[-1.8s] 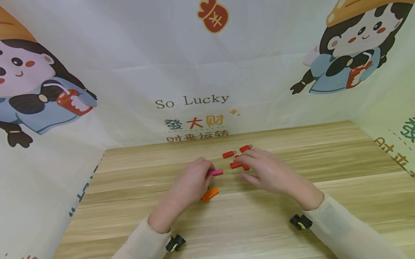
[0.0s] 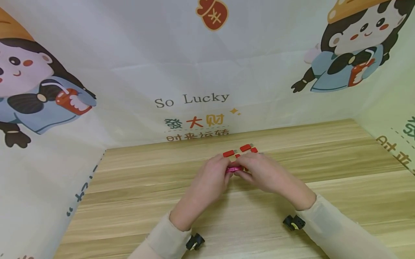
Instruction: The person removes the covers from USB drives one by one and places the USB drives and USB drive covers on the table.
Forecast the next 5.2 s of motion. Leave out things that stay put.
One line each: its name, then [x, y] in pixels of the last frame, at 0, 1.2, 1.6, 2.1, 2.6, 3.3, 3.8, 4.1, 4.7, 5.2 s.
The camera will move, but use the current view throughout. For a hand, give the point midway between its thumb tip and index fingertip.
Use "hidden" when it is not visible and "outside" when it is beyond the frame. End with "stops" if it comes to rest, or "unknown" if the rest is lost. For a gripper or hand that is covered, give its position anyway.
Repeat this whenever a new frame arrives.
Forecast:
pink USB drive cover: [239, 169] [238, 172] [239, 173] [238, 171] [239, 171] [239, 169] [243, 166] [246, 164] [255, 164] [260, 167]
right hand: [226, 168] [227, 170] [227, 171] [227, 171] [228, 171] [229, 170] [233, 168] [236, 164] [245, 163] [251, 167]

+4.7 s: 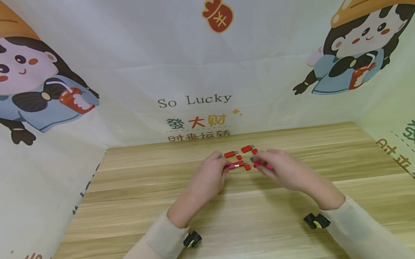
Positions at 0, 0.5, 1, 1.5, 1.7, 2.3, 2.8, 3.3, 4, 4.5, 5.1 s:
pink USB drive: [231, 166] [238, 169] [242, 171] [247, 173] stops
pink USB drive cover: [257, 165] [262, 168] [264, 171] [265, 173] [265, 174] [265, 175] [265, 176] [264, 176] [261, 176] [259, 176] [258, 180]
left hand: [225, 164] [230, 166] [234, 169] [238, 171] [238, 170] [239, 170] [239, 171] [240, 169] [234, 165] [223, 165] [204, 167]
right hand: [246, 163] [253, 168] [255, 170] [256, 172] [256, 173] [256, 174] [256, 174] [255, 175] [252, 175] [250, 176] [249, 177]

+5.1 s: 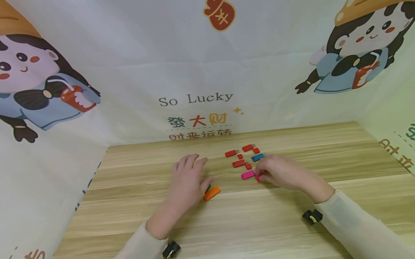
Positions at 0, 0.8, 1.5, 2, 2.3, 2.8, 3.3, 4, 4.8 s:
black USB drive: [201, 191] [201, 191] [201, 191] [201, 191] [203, 194] [202, 190] [199, 188] [203, 177] [219, 169]
black USB drive cover: [209, 187] [209, 187] [209, 187] [209, 187] [208, 185] [205, 185] [204, 187] [208, 177] [225, 168]
left hand: [205, 166] [196, 165] [196, 166] [196, 174] [198, 180] [198, 185] [197, 185] [200, 176] [215, 166]
right hand: [250, 176] [250, 175] [248, 173] [247, 172] [247, 173] [247, 174] [245, 175] [242, 171] [234, 164]

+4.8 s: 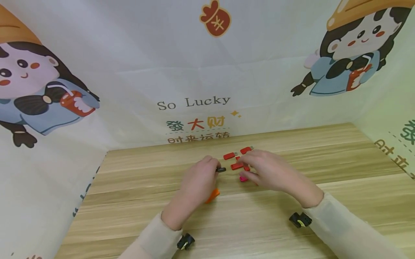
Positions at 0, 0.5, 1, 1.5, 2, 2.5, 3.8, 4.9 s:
black USB drive: [217, 170] [226, 168] [231, 166] stops
black USB drive cover: [223, 170] [231, 166] [237, 165] [238, 165] stops
left hand: [213, 169] [221, 166] [225, 165] [226, 164] [226, 164] [227, 165] stops

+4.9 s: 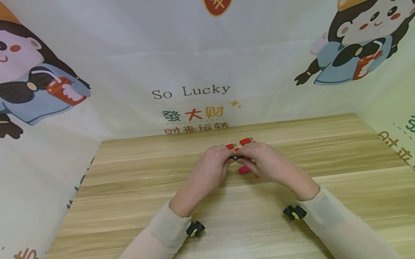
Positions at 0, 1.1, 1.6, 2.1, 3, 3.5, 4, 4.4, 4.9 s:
black USB drive: [231, 158] [230, 158] [229, 155] [224, 154] [219, 153] [214, 150] [212, 148] [213, 148] [213, 151]
black USB drive cover: [239, 157] [240, 157] [241, 156] [242, 156] [243, 159] [245, 161] [248, 164] [250, 166] [251, 167]
left hand: [229, 156] [228, 156] [224, 156] [220, 154] [216, 153] [211, 150] [208, 147] stops
right hand: [229, 157] [228, 157] [230, 157] [232, 159] [234, 160] [236, 163] [239, 165] [241, 166] [242, 167]

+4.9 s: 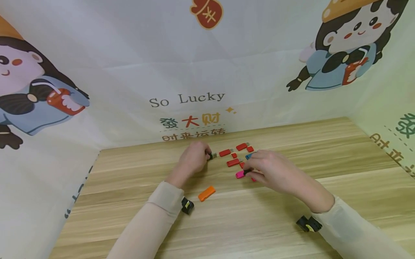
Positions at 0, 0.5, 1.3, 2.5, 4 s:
black USB drive cover: [247, 171] [247, 171] [247, 171] [229, 159] [216, 160]
left hand: [205, 153] [206, 154] [204, 152] [198, 156] [193, 175]
right hand: [239, 171] [238, 172] [239, 171] [222, 160] [210, 158]

